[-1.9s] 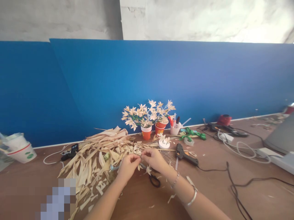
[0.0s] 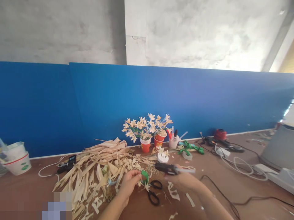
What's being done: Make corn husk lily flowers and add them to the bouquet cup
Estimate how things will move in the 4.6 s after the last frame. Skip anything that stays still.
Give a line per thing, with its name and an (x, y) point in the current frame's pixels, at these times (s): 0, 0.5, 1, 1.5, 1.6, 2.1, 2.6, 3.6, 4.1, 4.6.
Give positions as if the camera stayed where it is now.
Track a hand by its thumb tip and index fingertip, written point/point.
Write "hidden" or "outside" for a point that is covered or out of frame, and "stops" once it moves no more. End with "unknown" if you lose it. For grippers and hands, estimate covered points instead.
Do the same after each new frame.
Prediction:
black hot glue gun: (167, 169) (154, 176) stops
right hand: (167, 176)/(164, 172) (156, 179)/(155, 180) stops

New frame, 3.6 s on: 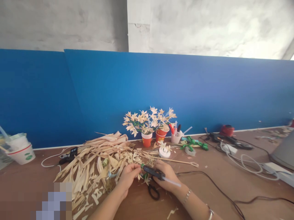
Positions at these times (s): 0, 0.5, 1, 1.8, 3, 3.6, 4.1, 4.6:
black hot glue gun: (154, 172) (154, 172) (154, 172) (154, 172) (162, 170) (183, 164) (184, 168) (184, 168)
right hand: (157, 176)/(156, 176) (157, 175)/(155, 176) (157, 175)/(155, 176) (158, 175)/(156, 176) (163, 175)/(162, 175) (189, 171)/(182, 164) (145, 168)/(142, 161) (143, 167)/(143, 170)

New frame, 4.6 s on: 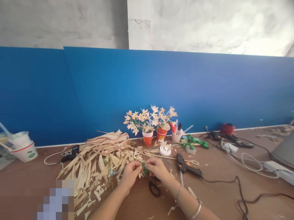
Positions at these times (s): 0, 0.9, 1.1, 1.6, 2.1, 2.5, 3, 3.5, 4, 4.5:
left hand: (143, 166)/(143, 168) (141, 166)/(142, 168) (141, 166)/(142, 169) (141, 166)/(142, 170) (142, 168)/(142, 171) (143, 169)/(142, 172) (141, 167)/(143, 166) (143, 166)/(144, 166) (143, 166)/(143, 166) (141, 163)/(140, 162)
right hand: (144, 165)/(144, 167) (143, 164)/(144, 168) (143, 164)/(144, 167) (143, 165)/(144, 168) (144, 165)/(146, 169) (145, 166)/(147, 170) (146, 160)/(146, 169) (147, 157)/(148, 163) (150, 155)/(150, 163) (157, 181)/(155, 179)

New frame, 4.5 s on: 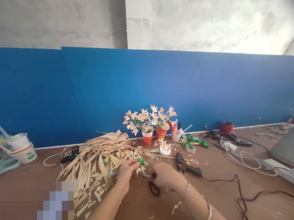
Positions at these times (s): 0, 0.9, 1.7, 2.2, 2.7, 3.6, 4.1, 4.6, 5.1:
corn husk lily with green-wrapped stem: (141, 166) (138, 161) (136, 159) (135, 159) (136, 161) (136, 163) (137, 164) stops
black-handled scissors: (152, 182) hidden (148, 170) (144, 171) (142, 170) stops
left hand: (140, 163)/(140, 162) (137, 160)/(136, 159) (135, 157)/(134, 157) (134, 157)/(134, 156) (134, 158)/(133, 158) (135, 159)/(135, 157) (137, 160)/(137, 159) stops

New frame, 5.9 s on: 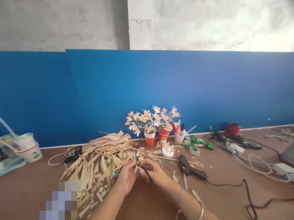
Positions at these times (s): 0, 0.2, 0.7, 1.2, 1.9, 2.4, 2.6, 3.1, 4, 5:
corn husk lily with green-wrapped stem: (137, 165) (138, 165) (137, 165) (137, 165) (137, 164) (139, 166) (141, 167) (144, 171) (149, 169) (178, 143)
black-handled scissors: (144, 170) (144, 169) (144, 168) (144, 169) (149, 167) (155, 174) (156, 179) (160, 179) stops
left hand: (137, 160)/(137, 161) (138, 160)/(138, 161) (138, 160)/(138, 161) (137, 160)/(137, 160) (137, 160)/(138, 159) (138, 159)/(138, 155) (141, 161)/(141, 163) (145, 166)/(143, 169) (137, 160)/(134, 159) (138, 160)/(135, 160)
right hand: (140, 172)/(141, 167) (140, 170)/(141, 168) (139, 168)/(142, 167) (139, 170)/(142, 167) (143, 170)/(146, 164) (161, 179)/(157, 171) (159, 175)/(157, 173) (144, 164)/(143, 169) (150, 160)/(151, 165) (175, 145)/(176, 151)

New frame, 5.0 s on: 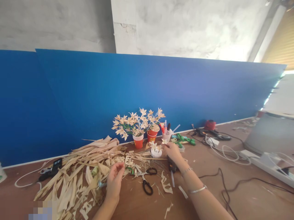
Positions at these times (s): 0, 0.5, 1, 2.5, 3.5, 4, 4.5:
left hand: (126, 166)/(124, 165) (126, 165)/(124, 165) (125, 166)/(126, 165) (123, 166)/(122, 163) (133, 172)/(131, 175) stops
right hand: (162, 145)/(163, 150) (164, 149)/(161, 151) (168, 158)/(170, 163) (138, 173)/(138, 178) (152, 159)/(151, 163) unknown

